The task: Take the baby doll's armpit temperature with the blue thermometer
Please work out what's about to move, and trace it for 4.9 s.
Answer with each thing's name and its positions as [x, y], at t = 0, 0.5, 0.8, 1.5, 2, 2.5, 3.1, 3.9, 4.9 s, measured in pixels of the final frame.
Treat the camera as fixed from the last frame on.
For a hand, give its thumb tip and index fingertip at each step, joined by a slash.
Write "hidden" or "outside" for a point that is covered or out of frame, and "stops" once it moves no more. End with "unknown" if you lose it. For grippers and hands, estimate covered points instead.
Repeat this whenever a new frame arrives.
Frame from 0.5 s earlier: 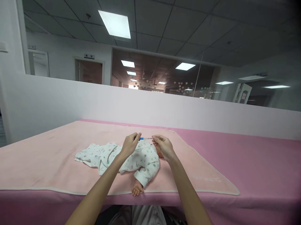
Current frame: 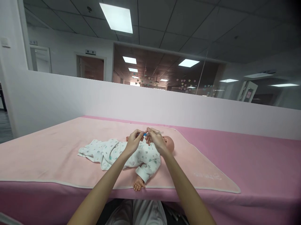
blue-tipped thermometer: [150, 134] [179, 127] [162, 134] [168, 161] [169, 165] stops
left hand: [143, 132]/[144, 135] [138, 135]/[139, 137] [141, 138]/[143, 140] [151, 147]/[153, 147] [149, 145]/[151, 144] [148, 144]/[150, 144] [142, 146]/[146, 145] [141, 147]/[141, 147] [141, 150]/[141, 147]
right hand: [149, 127]/[146, 131] [160, 124]/[157, 126] [159, 130]/[152, 137] [172, 165]/[166, 162] [152, 147]/[150, 142] [149, 149]/[150, 145] [149, 149]/[151, 146] [155, 152]/[152, 152] [155, 152]/[152, 152]

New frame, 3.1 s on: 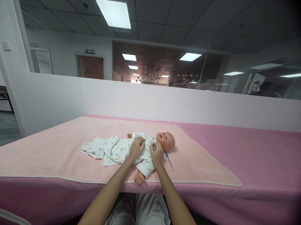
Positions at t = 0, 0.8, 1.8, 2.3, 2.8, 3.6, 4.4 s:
left hand: [143, 142]/[146, 141] [142, 143]/[142, 143] [142, 146]/[142, 143] [141, 145]/[142, 145] [141, 146]/[142, 146] [131, 148]/[133, 147] [134, 147]/[135, 145]
right hand: [150, 145]/[152, 142] [156, 148]/[153, 148] stops

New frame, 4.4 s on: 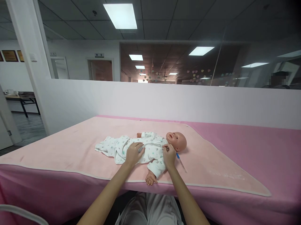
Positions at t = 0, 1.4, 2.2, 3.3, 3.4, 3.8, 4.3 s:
blue-tipped thermometer: [181, 162] [179, 156] [186, 162] hidden hidden hidden hidden
left hand: [144, 148]/[145, 145] [155, 138]/[156, 140] [149, 135]/[150, 135] [154, 138]/[157, 142] [150, 131]/[153, 133] [146, 138]/[145, 134] [144, 139]/[144, 134]
right hand: [166, 149]/[163, 148] [178, 153]/[175, 152] [194, 167]/[194, 172] [160, 139]/[158, 138] [160, 139]/[158, 138] [161, 140]/[157, 138] [165, 142]/[159, 141]

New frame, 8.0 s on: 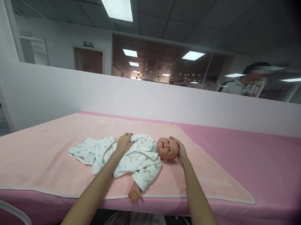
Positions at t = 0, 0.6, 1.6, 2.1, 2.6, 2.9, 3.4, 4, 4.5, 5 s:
blue-tipped thermometer: hidden hidden hidden hidden hidden [152, 140] [143, 131] [142, 136] [172, 156] [176, 167]
left hand: [132, 141]/[133, 135] [132, 141]/[133, 135] [140, 140]/[140, 131] [144, 137]/[145, 140] [142, 136]/[144, 139] [146, 141]/[148, 142] [135, 130]/[140, 132] [134, 132]/[137, 133] [138, 135]/[141, 136] [145, 137]/[147, 139]
right hand: [174, 139]/[171, 136] [175, 139]/[173, 136] [175, 137]/[173, 138] [154, 146]/[152, 147] unknown

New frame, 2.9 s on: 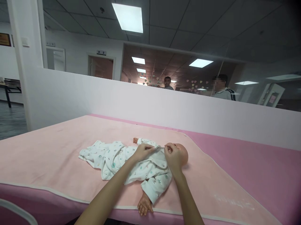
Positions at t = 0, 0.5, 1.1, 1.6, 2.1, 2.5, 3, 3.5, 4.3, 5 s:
blue-tipped thermometer: [162, 148] [153, 138] [151, 143] [185, 168] [188, 181] [190, 184] stops
left hand: [155, 149]/[157, 150] [144, 137]/[149, 138] [143, 139]/[146, 139] [147, 142]/[150, 144] [155, 145]/[157, 147] [160, 151]/[162, 151] [160, 150]/[161, 150] [158, 148]/[160, 148] [157, 152]/[160, 150] [156, 151]/[158, 152]
right hand: [167, 146]/[164, 147] [164, 140]/[163, 140] [159, 144]/[158, 143] [196, 174]/[196, 172] [196, 192]/[194, 188] [167, 167]/[161, 163] [166, 155]/[162, 155] [161, 152]/[158, 151] stops

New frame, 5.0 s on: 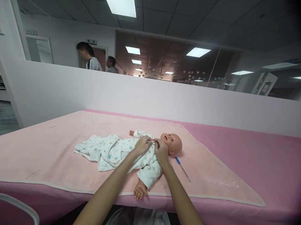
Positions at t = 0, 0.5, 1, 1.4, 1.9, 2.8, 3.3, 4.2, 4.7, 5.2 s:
left hand: [152, 142]/[153, 142] [153, 143]/[153, 144] [152, 142]/[153, 142] [151, 142]/[153, 142] [153, 145]/[155, 144] [153, 147]/[154, 144] [149, 154]/[152, 143] [145, 149]/[147, 142] stops
right hand: [157, 142]/[153, 141] [157, 143]/[153, 142] [155, 145]/[151, 140] [155, 144]/[152, 140] [156, 142]/[153, 137] [157, 143]/[154, 140] [153, 146]/[149, 141] [148, 145]/[146, 145] stops

